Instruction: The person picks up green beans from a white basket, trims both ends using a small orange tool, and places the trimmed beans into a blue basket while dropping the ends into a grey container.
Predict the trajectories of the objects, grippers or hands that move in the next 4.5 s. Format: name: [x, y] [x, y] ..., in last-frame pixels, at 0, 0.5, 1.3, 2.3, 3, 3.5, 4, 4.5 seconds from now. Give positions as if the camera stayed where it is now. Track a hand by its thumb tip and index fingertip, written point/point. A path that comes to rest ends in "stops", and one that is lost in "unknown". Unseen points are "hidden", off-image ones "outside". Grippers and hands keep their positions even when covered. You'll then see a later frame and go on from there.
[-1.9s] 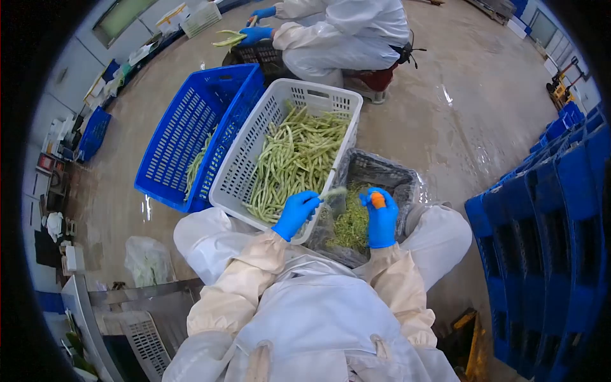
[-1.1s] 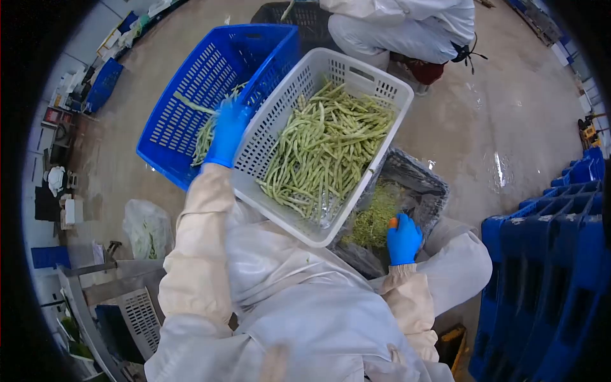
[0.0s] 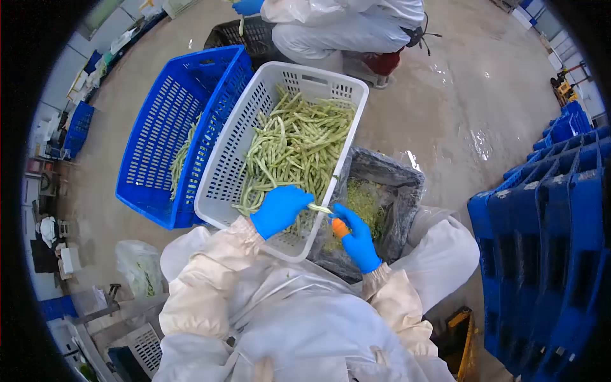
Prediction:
small orange trimming tool: [339, 227] [356, 241] [349, 247] [347, 246] [370, 222] [343, 225] [346, 221] [352, 243]
green bean: [289, 203] [303, 225] [293, 215] [313, 237] hidden hidden hidden hidden
green bean: hidden hidden hidden hidden hidden hidden [293, 192] [290, 221]
left hand: [300, 207]/[309, 200] [312, 228]/[323, 220] [278, 205]/[285, 191] [311, 229]/[317, 210] [240, 170]/[239, 169] [308, 203]/[305, 204] [303, 197]/[302, 189] [309, 227]/[311, 220]
right hand: [338, 221]/[336, 211] [352, 236]/[345, 234] [351, 239]/[352, 224] [342, 241]/[337, 239] [372, 220]/[374, 207] [342, 222]/[344, 214] [344, 216]/[344, 208] [348, 240]/[341, 234]

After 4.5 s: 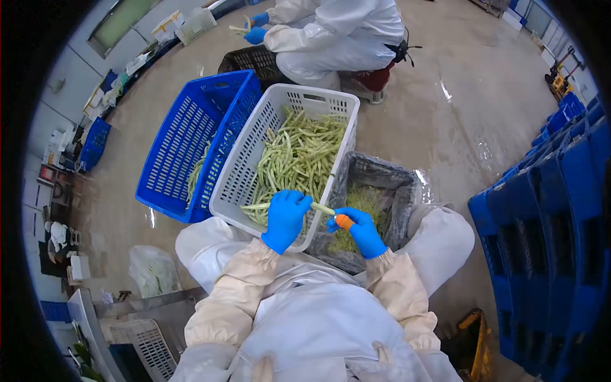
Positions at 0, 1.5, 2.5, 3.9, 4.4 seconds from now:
small orange trimming tool: [344, 222] [335, 225] [328, 232] [340, 221] [343, 208]
green bean: [289, 202] [297, 179] [286, 184] hidden hidden
left hand: [306, 209]/[307, 201] [285, 165]/[294, 157] [283, 175]/[288, 175] [289, 195]/[289, 193] [296, 180]/[299, 176]
right hand: [340, 218]/[334, 214] [331, 222]/[325, 221] [328, 229]/[329, 213] [340, 218]/[343, 206] [340, 205]/[344, 200]

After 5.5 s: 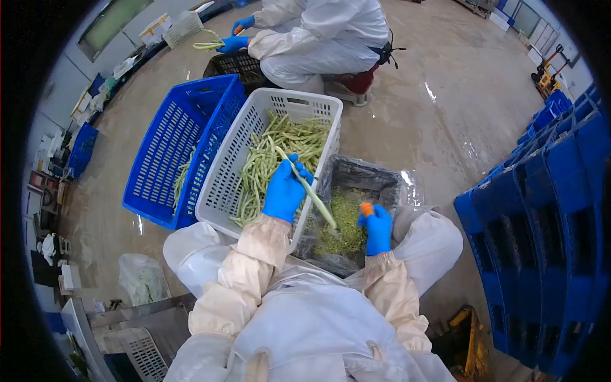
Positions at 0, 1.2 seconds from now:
small orange trimming tool: [367, 209] [326, 228]
left hand: [287, 160]/[296, 157] [301, 170]/[306, 165]
right hand: [362, 207]/[359, 207] [321, 225]/[318, 222]

